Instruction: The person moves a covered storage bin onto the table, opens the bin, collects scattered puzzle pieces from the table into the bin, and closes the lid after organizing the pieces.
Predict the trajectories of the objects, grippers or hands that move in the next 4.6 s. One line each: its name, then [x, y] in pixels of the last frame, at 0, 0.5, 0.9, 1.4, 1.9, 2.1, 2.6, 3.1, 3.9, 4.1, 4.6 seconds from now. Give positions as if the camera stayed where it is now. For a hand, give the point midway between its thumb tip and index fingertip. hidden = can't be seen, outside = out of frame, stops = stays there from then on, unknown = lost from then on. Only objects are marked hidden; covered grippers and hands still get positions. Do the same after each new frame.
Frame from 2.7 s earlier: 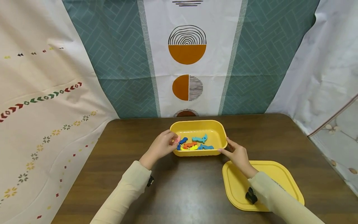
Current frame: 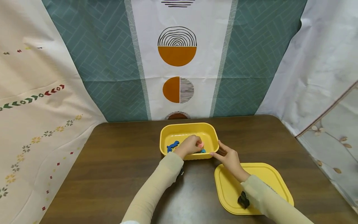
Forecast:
left hand: [200, 147] [199, 142] [197, 141] [199, 144] [203, 154] [206, 158] [212, 170] [216, 177] [223, 183] stops
right hand: [213, 147] [214, 147] [214, 147] [223, 147] [238, 153] [247, 154] [261, 165] [271, 175] [276, 178] [276, 177] [276, 174]

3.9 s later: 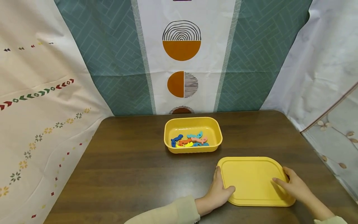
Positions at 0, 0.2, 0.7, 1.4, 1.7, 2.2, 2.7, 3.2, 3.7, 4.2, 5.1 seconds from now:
yellow bin lid: [256, 180] [255, 181] [253, 180] [252, 179] [251, 178] [251, 177] [249, 174] [247, 173] [238, 167] [223, 160] [202, 148]
left hand: [224, 176] [224, 177] [223, 176] [218, 174] [215, 171] [215, 171] [211, 169] [208, 167] [201, 161] [189, 154] [170, 141]
right hand: [278, 172] [278, 172] [278, 169] [278, 166] [279, 166] [281, 165] [279, 164] [278, 162] [270, 159] [256, 152] [229, 146]

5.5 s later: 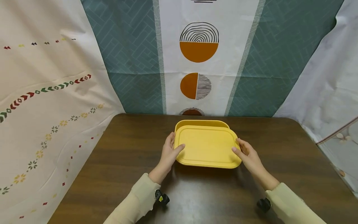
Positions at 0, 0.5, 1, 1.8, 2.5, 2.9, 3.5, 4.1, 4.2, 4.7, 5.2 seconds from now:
yellow bin lid: [207, 146] [206, 142] [205, 140] [204, 136] [204, 136] [204, 136] [205, 135] [204, 135] [204, 135] [204, 136] [203, 139]
right hand: [233, 143] [231, 139] [229, 138] [225, 139] [225, 144] [225, 144] [224, 139] stops

